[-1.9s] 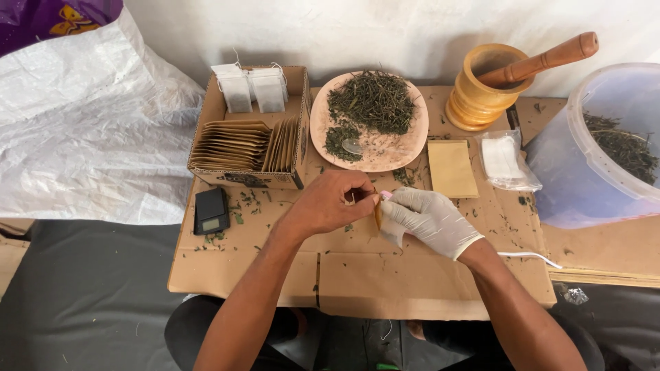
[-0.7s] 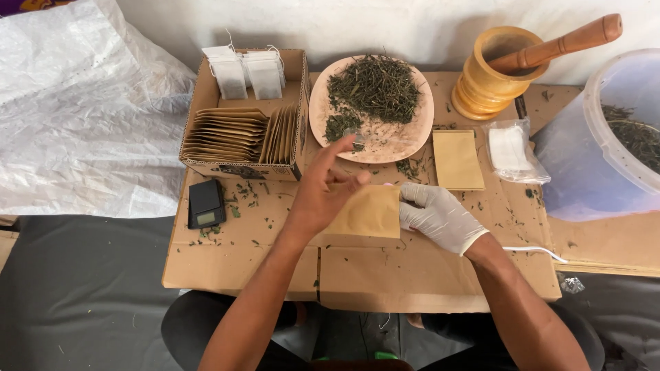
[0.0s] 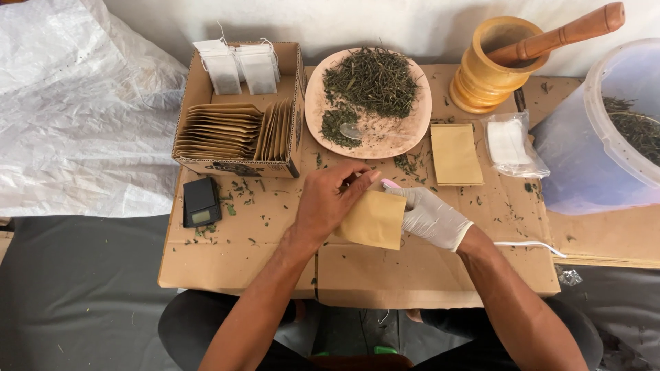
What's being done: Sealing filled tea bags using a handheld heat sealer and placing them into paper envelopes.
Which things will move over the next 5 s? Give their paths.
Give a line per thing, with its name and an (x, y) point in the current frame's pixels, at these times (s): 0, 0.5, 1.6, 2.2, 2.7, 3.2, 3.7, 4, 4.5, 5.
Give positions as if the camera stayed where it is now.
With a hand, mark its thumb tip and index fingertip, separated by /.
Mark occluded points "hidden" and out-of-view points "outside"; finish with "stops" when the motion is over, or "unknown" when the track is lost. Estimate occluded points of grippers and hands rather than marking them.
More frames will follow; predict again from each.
brown paper envelope: (370, 220) (370, 220) (379, 214) (375, 203) (380, 204) (374, 201) (369, 195) (371, 195) (372, 199) (374, 203)
filled white tea bag: hidden (379, 252) hidden (422, 183) (410, 184) (402, 178) (400, 181) (398, 187) (390, 191) (392, 202)
left hand: (375, 171)/(374, 172) (369, 167)/(366, 178) (393, 240)/(396, 180) (395, 226)/(375, 172) (402, 231)/(382, 171) (398, 227)/(372, 167) (396, 213)/(365, 162) (396, 213)/(364, 164) (394, 215)/(371, 171) (393, 217)/(376, 179)
right hand: (373, 223)/(369, 210) (378, 234)/(371, 216) (395, 222)/(390, 215) (435, 181)/(437, 176) (409, 188)/(409, 175) (402, 185)/(397, 173) (389, 194)/(415, 132) (385, 193)/(390, 173) (383, 199)/(377, 189) (368, 221)/(365, 196)

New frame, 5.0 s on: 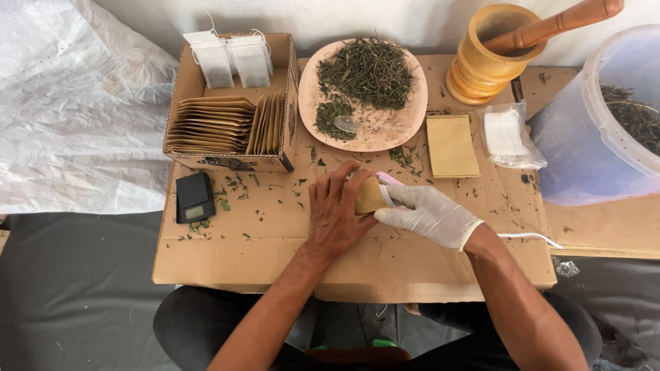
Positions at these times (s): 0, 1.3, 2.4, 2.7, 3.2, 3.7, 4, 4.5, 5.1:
brown paper envelope: (368, 196) (374, 191) (374, 198) (377, 201) (361, 181) (380, 178) (372, 206) (367, 220) (349, 219)
left hand: (388, 210)/(370, 171) (325, 170)/(352, 200) (374, 212)/(374, 179) (365, 202)/(379, 170) (347, 179)/(363, 194) (376, 191)/(378, 183) (367, 199)/(365, 198) (352, 189)/(355, 192) (330, 185)/(335, 180)
right hand: (361, 214)/(359, 189) (396, 215)/(375, 192) (394, 220)/(373, 196) (391, 222)/(373, 198) (386, 195)/(384, 173) (376, 187)/(382, 174) (376, 211)/(387, 210) (370, 207)/(377, 203) (351, 228)/(353, 217)

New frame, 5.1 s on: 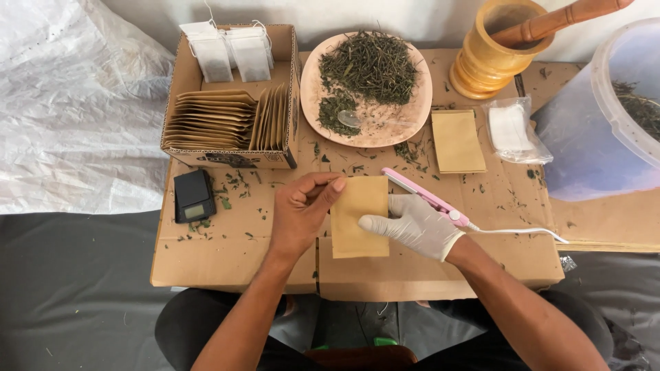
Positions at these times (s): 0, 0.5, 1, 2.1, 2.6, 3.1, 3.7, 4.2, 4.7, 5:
brown paper envelope: (359, 216) (360, 214) (351, 224) (356, 239) (364, 244) (356, 243) (354, 240) (353, 235) (354, 233) (356, 238)
left hand: (341, 181)/(345, 176) (352, 195)/(350, 191) (342, 188)/(345, 184) (333, 206)/(345, 203) (342, 211)/(365, 212) (353, 211)/(357, 203) (340, 197)/(349, 191) (347, 203)/(350, 195) (346, 199)/(351, 191) (352, 207)/(353, 195)
right hand: (360, 225)/(361, 215) (362, 194)/(364, 196) (361, 196)/(357, 185) (370, 200)/(365, 188) (376, 205)/(373, 196) (369, 217)/(367, 211) (367, 207)/(367, 209) (369, 204)/(363, 201) (362, 222)/(363, 180) (367, 202)/(367, 192)

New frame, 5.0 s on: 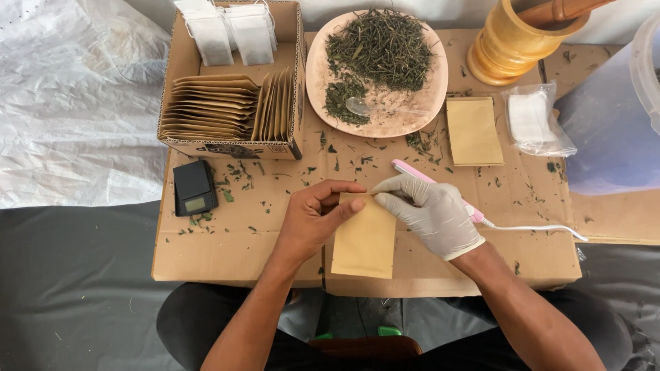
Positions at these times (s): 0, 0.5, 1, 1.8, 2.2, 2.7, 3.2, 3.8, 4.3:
brown paper envelope: (364, 235) (359, 224) (335, 171) (365, 189) (373, 201) (375, 200) (378, 205) (375, 198) (370, 196)
pink handheld heat sealer: (423, 179) (423, 179) (426, 194) (454, 180) (441, 180) (445, 182) (445, 200) (435, 187) (433, 179)
left hand: (361, 203)/(361, 189) (346, 182)/(350, 163) (332, 178)/(329, 168) (358, 199)/(360, 186) (369, 209)/(372, 194) (369, 209)/(372, 195) (366, 209)/(364, 199) stops
right hand: (376, 196)/(375, 186) (382, 192)/(380, 188) (420, 202)/(440, 162) (426, 206)/(428, 157) (411, 203)/(415, 170) (417, 201)/(414, 171) (418, 198)/(397, 186) (417, 193)/(405, 174) (407, 192)/(411, 163)

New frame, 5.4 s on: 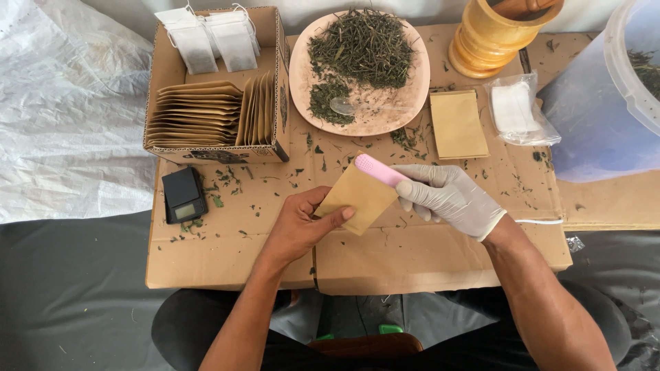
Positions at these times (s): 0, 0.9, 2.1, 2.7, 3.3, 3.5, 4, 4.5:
brown paper envelope: (359, 198) (369, 171) (363, 178) stops
pink handheld heat sealer: (391, 176) (396, 150) (389, 154) stops
left hand: (353, 211)/(353, 202) (376, 167)/(375, 173) (375, 164)/(370, 173) stops
right hand: (395, 187)/(387, 167) (398, 161)/(399, 143) (383, 169)/(392, 143) stops

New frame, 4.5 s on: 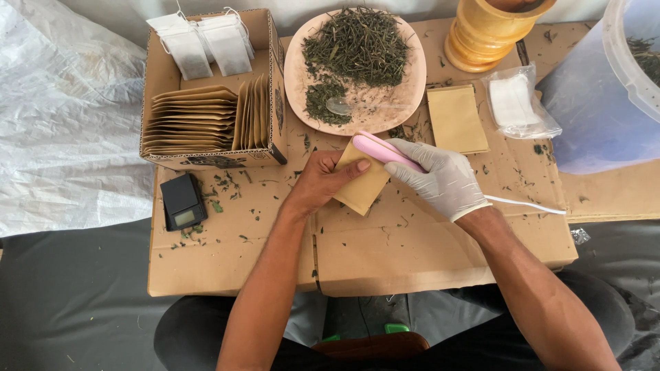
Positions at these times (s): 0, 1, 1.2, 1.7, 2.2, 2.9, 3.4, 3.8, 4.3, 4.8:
right hand: (382, 168)/(390, 141) (379, 168)/(389, 142) (380, 167)/(390, 141) (381, 168)/(390, 141) (381, 165)/(390, 143) (386, 165)/(389, 147) (388, 166)/(387, 150) stops

